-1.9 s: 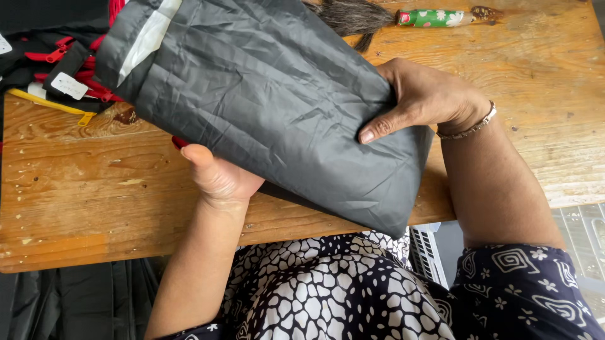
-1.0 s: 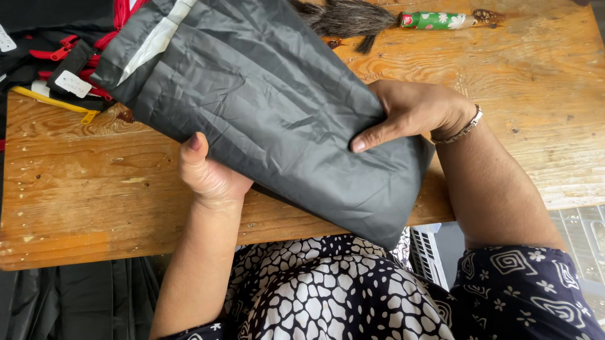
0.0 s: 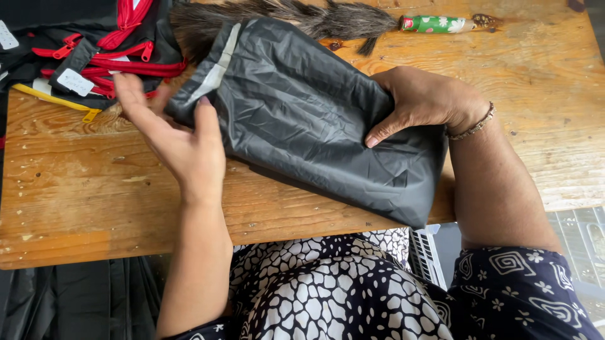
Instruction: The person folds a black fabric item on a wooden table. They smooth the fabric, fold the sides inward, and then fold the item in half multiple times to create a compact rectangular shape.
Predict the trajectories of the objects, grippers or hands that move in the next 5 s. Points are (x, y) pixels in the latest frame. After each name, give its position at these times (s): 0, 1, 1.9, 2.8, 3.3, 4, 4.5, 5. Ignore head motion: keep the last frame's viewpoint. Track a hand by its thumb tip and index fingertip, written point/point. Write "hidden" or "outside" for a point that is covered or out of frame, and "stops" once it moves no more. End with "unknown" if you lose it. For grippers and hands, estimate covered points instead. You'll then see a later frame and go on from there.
black fabric item with red panel: (314, 123) (311, 137) (313, 136) (308, 130) (317, 127) (309, 123) (307, 125) (301, 122)
left hand: (195, 104)/(116, 79) (357, 93)/(333, 67) (336, 88)/(296, 78) (315, 76)/(285, 76) (313, 73)/(279, 77) (297, 62)/(272, 66) (277, 84)/(229, 84) (236, 81)/(249, 66)
right hand: (370, 147)/(369, 113) (360, 156)/(359, 112) (369, 142)/(378, 112) (382, 123)/(384, 102) (373, 51)/(411, 76) (318, 103)/(329, 62) (308, 111)/(320, 63) (310, 110)/(323, 63)

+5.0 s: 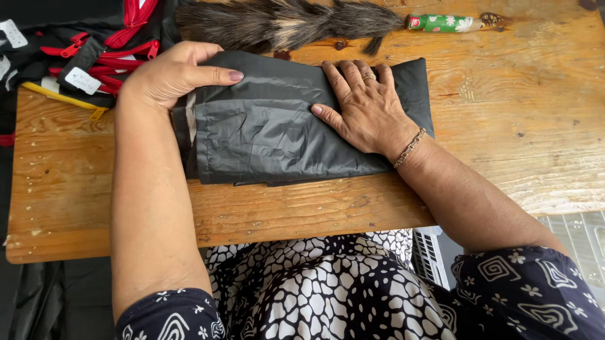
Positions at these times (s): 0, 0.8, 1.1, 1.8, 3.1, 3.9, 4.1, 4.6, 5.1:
black fabric item with red panel: (304, 120) (302, 120) (305, 121) (309, 125) (311, 111) (304, 100) (302, 101) (315, 104) (312, 106)
left hand: (239, 79)/(252, 64) (273, 65)/(249, 50) (314, 136)/(286, 86) (314, 139)/(290, 93) (245, 120)/(181, 113) (243, 89)/(232, 76) (238, 95)/(228, 73) (252, 99)/(246, 83) (233, 107)/(196, 97)
right hand: (313, 108)/(327, 61) (314, 108)/(327, 58) (315, 107)/(327, 58) (311, 112)/(328, 69) (293, 62)/(336, 68) (300, 44)/(341, 55) (292, 54)/(305, 25) (297, 62)/(318, 61) (279, 43)/(302, 58)

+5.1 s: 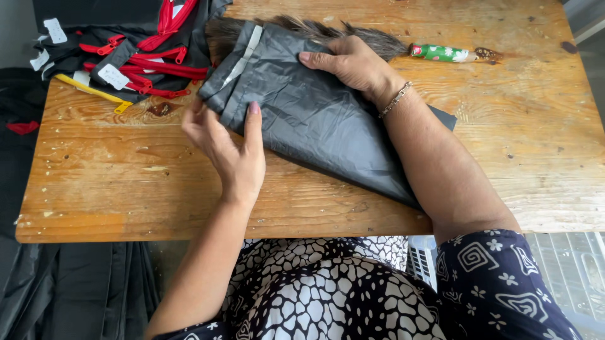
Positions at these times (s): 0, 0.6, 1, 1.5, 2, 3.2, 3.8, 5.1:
black fabric item with red panel: (323, 113) (310, 105) (310, 101) (304, 105) (304, 107) (307, 109) (328, 130) (323, 145)
left hand: (253, 108)/(221, 96) (232, 102)/(222, 85) (280, 111)/(269, 84) (281, 118)/(278, 85) (268, 125)/(273, 93) (250, 114)/(161, 109) (315, 94)/(290, 43) (308, 140)/(307, 123)
right hand: (299, 56)/(317, 71) (310, 47)/(309, 56) (319, 47)/(311, 50) (306, 65)/(298, 67) (304, 61)/(282, 57) (309, 69)/(306, 62) (310, 89)/(324, 77) (283, 61)/(295, 63)

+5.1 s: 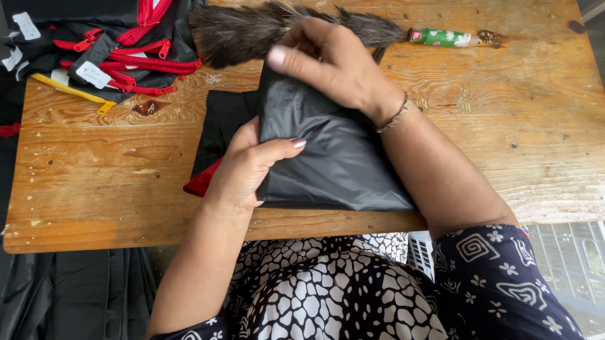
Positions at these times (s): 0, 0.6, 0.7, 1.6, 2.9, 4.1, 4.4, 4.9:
black fabric item with red panel: (317, 146) (303, 152) (297, 154) (342, 133) (350, 122) (350, 121) (360, 130) (348, 131)
left hand: (301, 142)/(300, 123) (271, 160)/(266, 135) (268, 159)/(262, 146) (276, 87)/(270, 127) (289, 124)/(263, 113) (290, 115)/(271, 105) (281, 111)/(285, 103) (217, 95)/(212, 85)
right hand: (270, 57)/(284, 58) (267, 156)/(276, 56) (272, 151)/(270, 67) (308, 165)/(311, 103) (333, 175)/(324, 107) (328, 173)/(308, 127) (312, 174)/(286, 147) (315, 164)/(288, 141)

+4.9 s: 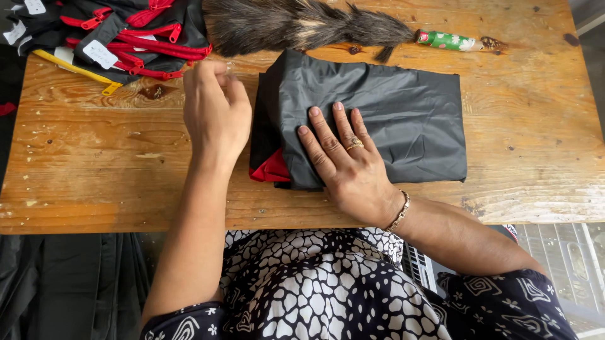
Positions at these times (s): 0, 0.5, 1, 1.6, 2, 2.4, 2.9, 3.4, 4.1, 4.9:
black fabric item with red panel: (361, 123) (362, 129) (347, 127) (346, 128) (335, 135) (319, 129) (323, 128) (315, 113) (324, 122) (331, 106)
left hand: (230, 81)/(224, 71) (303, 73)/(270, 84) (278, 75)/(266, 89) (268, 71)/(268, 76) (262, 70)/(264, 74) (253, 73)/(245, 88) (273, 88)/(268, 74) (274, 61)/(272, 48) (272, 76)/(272, 73) (273, 67)/(266, 78)
right hand: (327, 154)/(301, 129) (303, 168)/(285, 145) (406, 73)/(456, 37) (434, 53)/(437, 71) (402, 67)/(429, 98) (366, 97)/(405, 111) (375, 108)/(406, 108) (363, 116)/(397, 108) (393, 112)/(413, 108) (387, 158)/(400, 74)

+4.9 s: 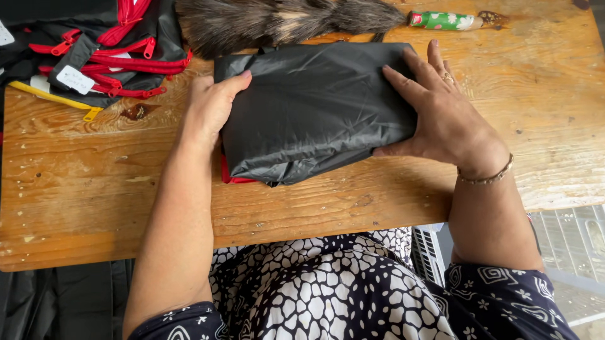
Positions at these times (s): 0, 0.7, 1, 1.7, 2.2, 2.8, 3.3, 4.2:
black fabric item with red panel: (317, 110) (354, 110) (347, 112) (356, 100) (357, 103) (356, 101) (365, 97) (348, 108)
left hand: (252, 75)/(246, 88) (280, 75)/(273, 110) (231, 56)/(242, 86) (286, 109)/(281, 75) (295, 110)/(282, 79) (316, 140)/(297, 74) (329, 143)/(308, 135) (292, 81)/(287, 84)
right hand: (381, 159)/(386, 69) (319, 169)/(309, 129) (331, 167)/(322, 122) (357, 144)/(357, 103) (366, 134)/(356, 102) (370, 129)/(365, 92) (388, 126)/(400, 80) (334, 172)/(315, 134)

